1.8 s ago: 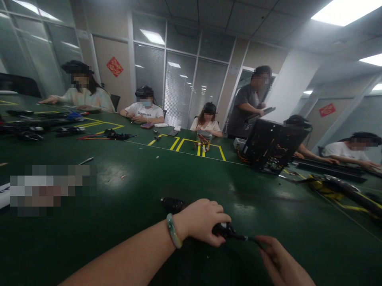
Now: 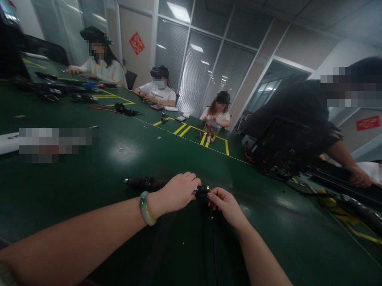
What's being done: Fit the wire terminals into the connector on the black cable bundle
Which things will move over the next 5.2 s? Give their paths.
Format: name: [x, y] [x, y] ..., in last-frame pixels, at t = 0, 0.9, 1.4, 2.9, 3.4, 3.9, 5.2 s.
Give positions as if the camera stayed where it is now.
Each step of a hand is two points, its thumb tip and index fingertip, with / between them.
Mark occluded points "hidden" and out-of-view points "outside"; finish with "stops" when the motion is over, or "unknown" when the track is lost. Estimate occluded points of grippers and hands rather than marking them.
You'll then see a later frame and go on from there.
black electric screwdriver with cable: [162, 186] [170, 182] [168, 179] stops
left hand: [195, 196]/[198, 187] [198, 199]/[201, 198] [197, 194]/[201, 193] [198, 196]/[200, 197] stops
right hand: [209, 193]/[210, 198] [207, 207]/[208, 207] [208, 206]/[208, 205] [205, 199]/[202, 198] [203, 200]/[201, 199] stops

